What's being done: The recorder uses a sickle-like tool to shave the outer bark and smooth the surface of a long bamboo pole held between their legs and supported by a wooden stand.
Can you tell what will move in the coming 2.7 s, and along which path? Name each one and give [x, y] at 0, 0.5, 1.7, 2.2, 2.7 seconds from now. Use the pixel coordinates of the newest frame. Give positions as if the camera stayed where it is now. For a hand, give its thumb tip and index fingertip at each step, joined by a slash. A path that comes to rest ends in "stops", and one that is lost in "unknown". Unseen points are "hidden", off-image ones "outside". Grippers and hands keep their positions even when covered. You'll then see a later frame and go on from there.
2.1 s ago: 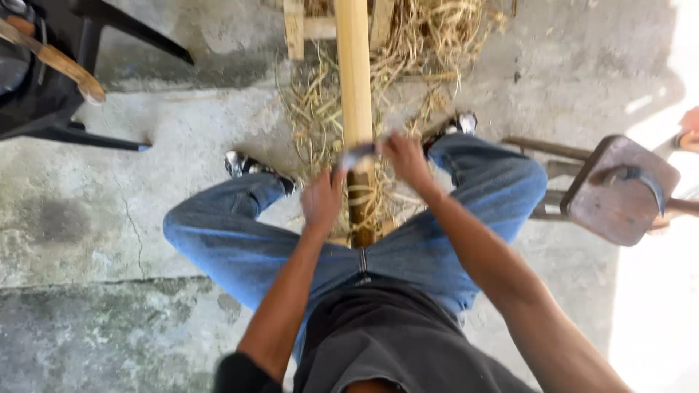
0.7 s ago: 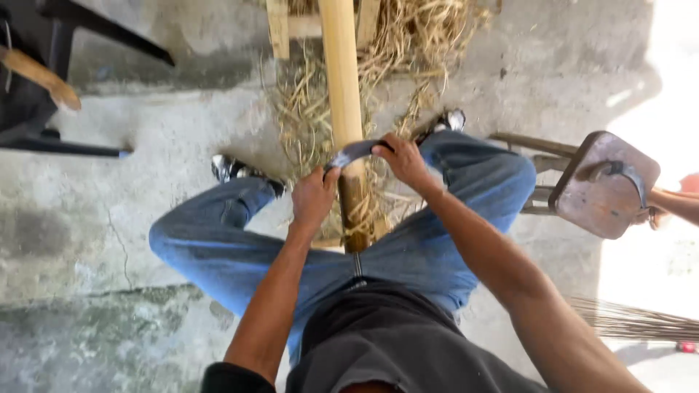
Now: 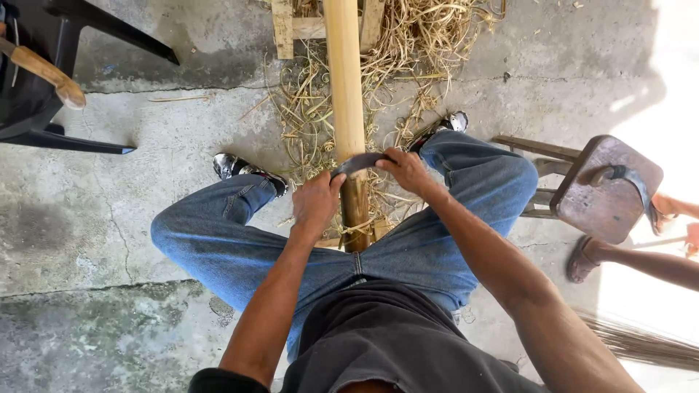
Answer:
curved steel sickle: [349, 166] [356, 197] [323, 150] [302, 160] [208, 217]
long bamboo pole: [348, 120] [348, 120] [348, 120] [350, 116] [340, 133]
left hand: [344, 180]/[331, 193] [347, 201]/[331, 209] [339, 182]/[334, 184] [320, 203]/[304, 205] [248, 241]/[243, 254]
right hand: [378, 167]/[384, 169] [387, 190]/[390, 189] [439, 149]/[441, 152] [345, 202]/[375, 184] [346, 199]/[376, 183]

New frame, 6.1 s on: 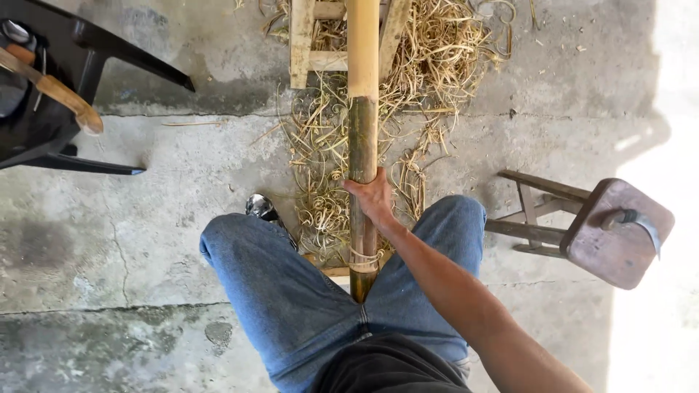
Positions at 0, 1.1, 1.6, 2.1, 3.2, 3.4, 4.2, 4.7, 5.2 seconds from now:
curved steel sickle: hidden [337, 109] [350, 121] [350, 115] [357, 188] [358, 102] stops
long bamboo pole: [363, 136] [378, 140] stops
left hand: [239, 363]/[243, 385] [328, 138]/[330, 158] [343, 140]/[340, 156] [344, 135]/[336, 156] [345, 198]/[329, 213] [346, 115]/[334, 131] stops
right hand: [344, 184]/[369, 174] [419, 112]/[418, 110] [396, 87]/[396, 104] [395, 84]/[389, 92] [398, 185]/[398, 191] [394, 89]/[393, 98] [389, 98]/[391, 110] [394, 90]/[398, 100] [392, 95]/[394, 106]

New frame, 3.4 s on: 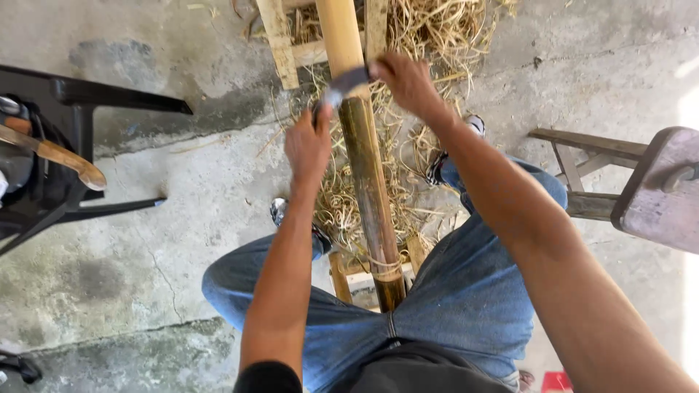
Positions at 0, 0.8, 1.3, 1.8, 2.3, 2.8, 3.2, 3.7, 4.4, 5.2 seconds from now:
curved steel sickle: [337, 90] [337, 91] [335, 94] [335, 96] [357, 160] [353, 142] [367, 217] [337, 69] [375, 233] [375, 207]
left hand: [327, 109]/[321, 127] [327, 108]/[320, 130] [326, 114]/[319, 134] [327, 113]/[321, 134] [346, 170]/[332, 187] [350, 157]/[333, 173] [354, 227]/[338, 245] [328, 88]/[315, 106] [362, 242]/[347, 252] [367, 221]/[348, 233]
right hand: [373, 64]/[378, 70] [372, 75]/[380, 85] [372, 67]/[383, 72] [371, 73]/[380, 82] [400, 155]/[406, 157] [393, 130]/[398, 137] [424, 206]/[422, 210] [370, 66]/[383, 65] [416, 238]/[414, 239] [404, 207]/[414, 208]

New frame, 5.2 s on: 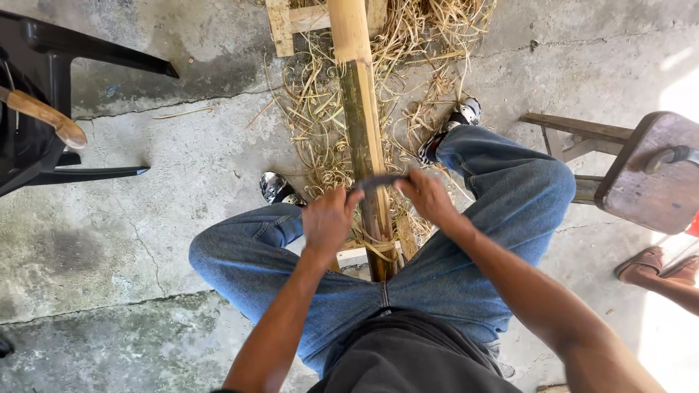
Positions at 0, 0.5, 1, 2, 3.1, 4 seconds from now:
curved steel sickle: [369, 183] [341, 33] [347, 108] [345, 79] [346, 89] [342, 65]
left hand: [362, 194]/[342, 206] [328, 49]/[316, 70] [336, 124]/[319, 138] [334, 93]/[320, 108] [334, 101]/[323, 118] [332, 82]/[319, 97]
right hand: [397, 187]/[406, 189] [370, 32]/[386, 34] [377, 107]/[395, 112] [376, 78]/[389, 83] [380, 88]/[394, 95] [375, 63]/[392, 68]

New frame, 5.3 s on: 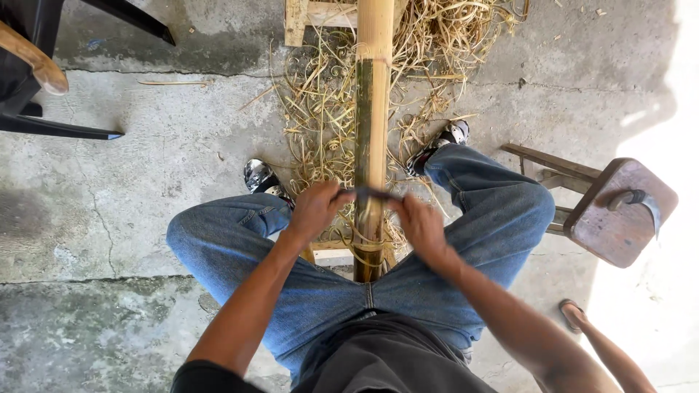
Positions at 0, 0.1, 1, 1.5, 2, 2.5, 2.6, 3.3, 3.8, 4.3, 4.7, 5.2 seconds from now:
curved steel sickle: [364, 193] [362, 219] [369, 156] [363, 50] [364, 118] [344, 194] [342, 162] [350, 102] [355, 105] [339, 151] [359, 108] [343, 144]
left hand: [354, 198]/[338, 204] [349, 222]/[329, 222] [359, 165]/[340, 172] [352, 56]/[339, 69] [350, 126]/[336, 135] [333, 207]/[319, 209] [333, 194]/[322, 194] [348, 124]/[346, 140] [355, 128]/[350, 140] [336, 179]/[338, 188] [358, 130]/[353, 143] [340, 172]/[340, 188]
right hand: [395, 203]/[405, 214] [388, 228]/[400, 236] [400, 163]/[407, 176] [397, 50]/[408, 61] [396, 124]/[407, 138] [377, 194]/[382, 194] [371, 154]/[375, 143] [341, 52]/[357, 80] [352, 52]/[362, 78] [330, 103]/[346, 129] [350, 52]/[365, 80] [339, 97]/[353, 125]

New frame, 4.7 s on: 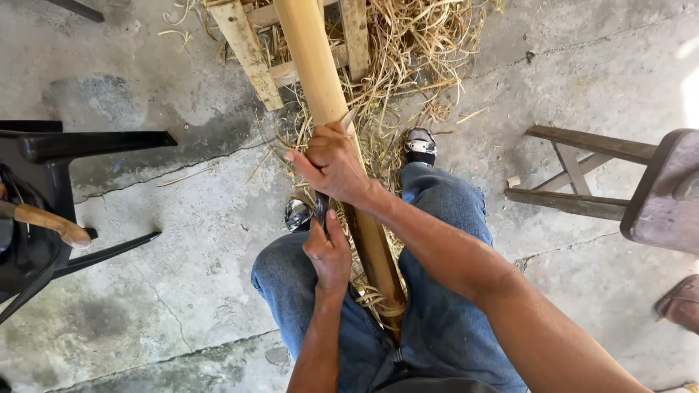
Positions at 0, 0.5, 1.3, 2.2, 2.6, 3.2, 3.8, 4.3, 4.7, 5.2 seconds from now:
curved steel sickle: [322, 196] [321, 232] [326, 208] [317, 224] [309, 194] [304, 218] [314, 228] [319, 178] [313, 240] [319, 182]
left hand: [332, 212]/[333, 224] [329, 256]/[335, 269] [339, 215]/[339, 228] [326, 242]/[331, 254] [316, 207]/[321, 219] [312, 233]/[320, 247] [322, 246]/[323, 261] [326, 195]/[323, 209] [323, 260]/[324, 270] [328, 201]/[324, 214]
right hand: [287, 157]/[317, 172] [296, 197]/[323, 214] [292, 167]/[316, 184] [289, 191]/[304, 202] [277, 155]/[306, 169] [271, 171]/[305, 184] [283, 193]/[312, 208] [292, 132]/[313, 150] [282, 196]/[311, 209] [295, 136]/[321, 158]

